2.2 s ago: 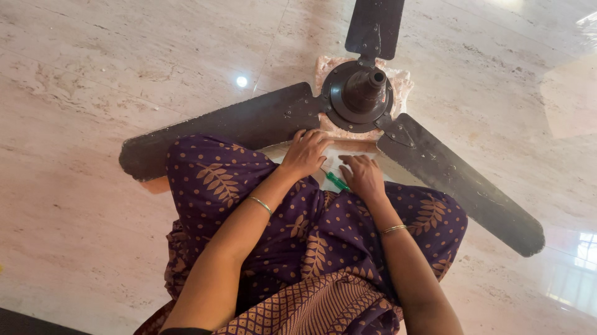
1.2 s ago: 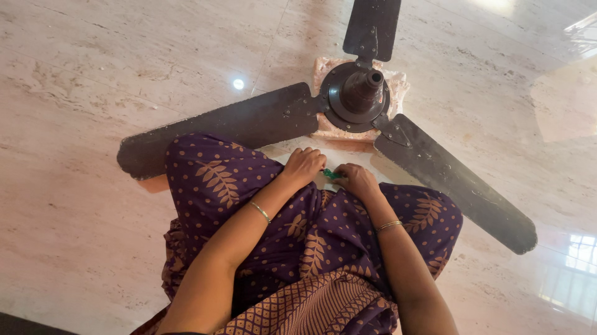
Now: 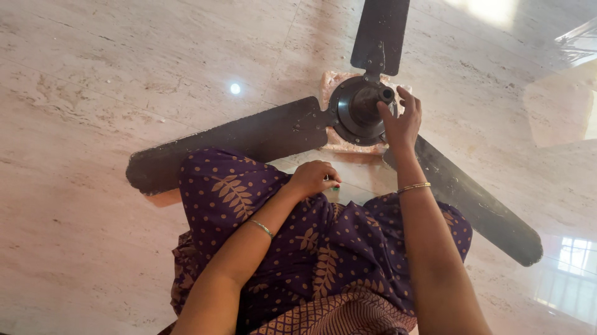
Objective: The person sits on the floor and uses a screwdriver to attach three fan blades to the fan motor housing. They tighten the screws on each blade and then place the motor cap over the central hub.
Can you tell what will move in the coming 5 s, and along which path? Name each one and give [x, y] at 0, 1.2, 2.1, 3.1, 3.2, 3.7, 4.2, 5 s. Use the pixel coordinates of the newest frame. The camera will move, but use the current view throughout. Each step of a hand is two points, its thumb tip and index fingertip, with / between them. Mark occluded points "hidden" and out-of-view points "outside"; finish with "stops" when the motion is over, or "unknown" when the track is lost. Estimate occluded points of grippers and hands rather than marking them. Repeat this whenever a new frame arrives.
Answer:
green-handled screwdriver: [334, 187] [346, 186] [353, 189] [367, 174] [370, 171] [366, 122] [357, 119] [358, 112]
black cone-shaped motor cap: [372, 103] [549, 261] [483, 260] stops
left hand: [338, 185]/[338, 182] [344, 181]/[345, 181] [350, 185]/[351, 184] [343, 163]/[353, 167] [346, 165]/[355, 166] [329, 138]/[325, 131] [333, 136]/[330, 130] [335, 137]/[332, 130]
right hand: [379, 106]/[399, 90] [567, 273]/[585, 286] [512, 272]/[524, 275] [381, 176]/[364, 179] [387, 169]/[373, 174] [367, 123]/[371, 117] [358, 121]/[361, 115] [351, 112]/[360, 103]

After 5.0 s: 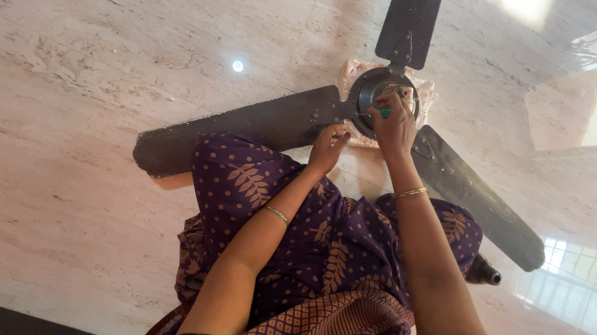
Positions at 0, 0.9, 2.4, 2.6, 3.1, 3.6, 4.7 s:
green-handled screwdriver: [379, 113] [370, 111] [378, 116] [374, 113] [368, 111] hidden [372, 99]
left hand: [347, 136]/[344, 126] [348, 137]/[344, 128] [351, 141]/[348, 131] [351, 142]/[348, 132] [353, 144]/[351, 134] stops
right hand: [369, 111]/[380, 103] [372, 98]/[387, 103] [385, 107]/[394, 109] [379, 106]/[391, 108] [370, 106]/[379, 104] [363, 105]/[364, 96] [368, 102]/[372, 80]

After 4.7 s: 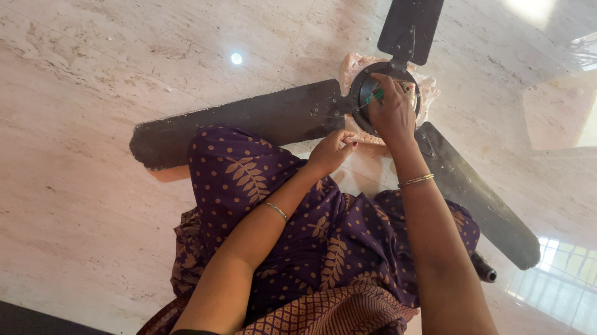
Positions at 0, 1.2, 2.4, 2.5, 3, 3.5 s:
green-handled screwdriver: [375, 96] [364, 93] [384, 112] stops
left hand: [356, 145]/[352, 134] [356, 150]/[352, 139] [314, 122]/[310, 112] [313, 124]/[309, 114] [318, 125]/[313, 115] [318, 124]/[313, 115]
right hand: [371, 99]/[376, 77] [362, 94]/[368, 87] [381, 116]/[393, 104] [385, 113]/[396, 106] [382, 112]/[390, 104] [383, 113]/[386, 95]

